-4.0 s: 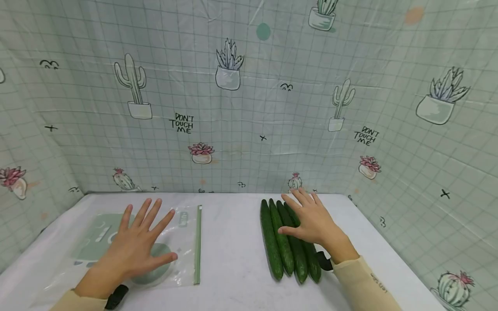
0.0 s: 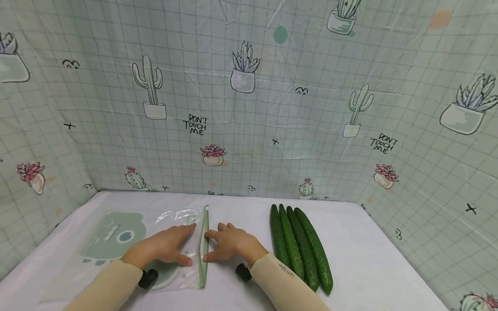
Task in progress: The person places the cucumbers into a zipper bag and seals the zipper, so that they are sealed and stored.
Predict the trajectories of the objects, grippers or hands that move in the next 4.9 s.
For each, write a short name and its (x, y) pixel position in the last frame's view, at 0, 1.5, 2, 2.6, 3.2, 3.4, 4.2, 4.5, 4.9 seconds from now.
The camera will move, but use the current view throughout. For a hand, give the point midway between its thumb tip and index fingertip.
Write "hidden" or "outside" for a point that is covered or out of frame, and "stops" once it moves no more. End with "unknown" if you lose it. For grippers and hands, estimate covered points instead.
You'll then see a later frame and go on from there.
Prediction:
left hand: (197, 242) (200, 242) (197, 234) (188, 223) (195, 229) (197, 231) (199, 233) stops
right hand: (207, 245) (207, 246) (207, 245) (211, 249) (214, 238) (235, 234) (268, 241) (262, 244) (263, 245)

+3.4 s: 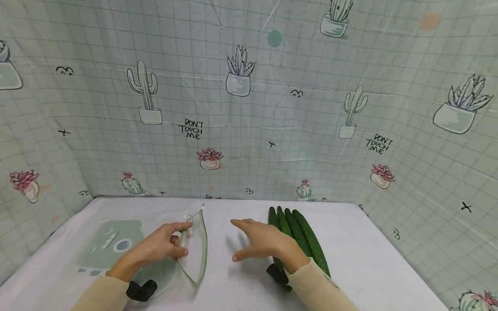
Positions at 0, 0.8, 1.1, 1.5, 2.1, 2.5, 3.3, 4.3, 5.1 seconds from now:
green cucumber: (275, 235) (275, 250) (268, 249) (268, 249) (254, 256) (253, 257) (252, 246) (238, 256) (197, 267)
right hand: (233, 237) (266, 244) (260, 246) (262, 248) (255, 257) (254, 256) (258, 242) (253, 252) (215, 263)

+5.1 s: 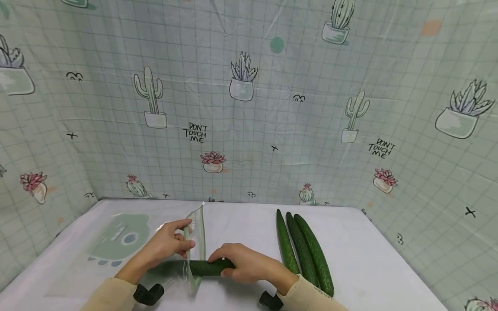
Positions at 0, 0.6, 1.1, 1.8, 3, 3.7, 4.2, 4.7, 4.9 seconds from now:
green cucumber: (199, 268) (197, 270) (197, 268) (165, 265) (150, 272) (141, 275) (133, 275) stops
right hand: (217, 265) (221, 270) (231, 264) (209, 262) (200, 267) (200, 268) (196, 268) (196, 264) (197, 263)

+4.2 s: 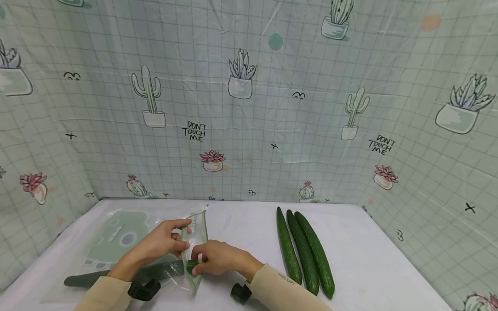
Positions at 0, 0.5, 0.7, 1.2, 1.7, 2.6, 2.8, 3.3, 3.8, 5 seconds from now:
green cucumber: (286, 249) (286, 249) (286, 249) (286, 249) (286, 249) (286, 248) (285, 248) (286, 248) (280, 249) (251, 238)
right hand: (197, 266) (197, 263) (197, 262) (224, 247) (274, 230) (279, 237) (281, 239) (279, 240) (273, 243) (253, 235)

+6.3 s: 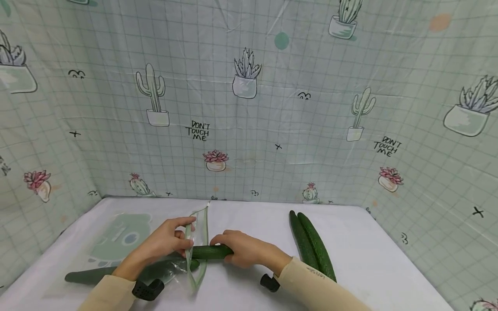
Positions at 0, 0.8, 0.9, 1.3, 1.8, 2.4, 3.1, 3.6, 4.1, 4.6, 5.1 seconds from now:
green cucumber: (200, 252) (196, 253) (197, 254) (186, 253) (159, 252) (155, 254) (144, 255) stops
left hand: (198, 228) (199, 229) (199, 229) (199, 229) (197, 227) (193, 225) (190, 227) (190, 228) (189, 229) (183, 230) (183, 230)
right hand: (220, 251) (232, 253) (235, 252) (226, 248) (202, 246) (203, 249) (200, 252) (199, 252) (235, 241) (288, 239) (296, 247)

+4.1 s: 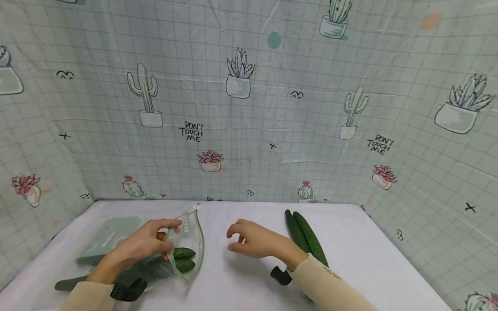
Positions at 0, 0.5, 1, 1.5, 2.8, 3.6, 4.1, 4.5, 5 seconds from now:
green cucumber: (301, 246) (301, 246) (303, 255) (298, 255) (263, 253) (243, 246) (237, 242) (203, 240) (186, 243)
right hand: (230, 242) (284, 239) (292, 247) (289, 249) (262, 252) (249, 244) (246, 241) (216, 239) (206, 242)

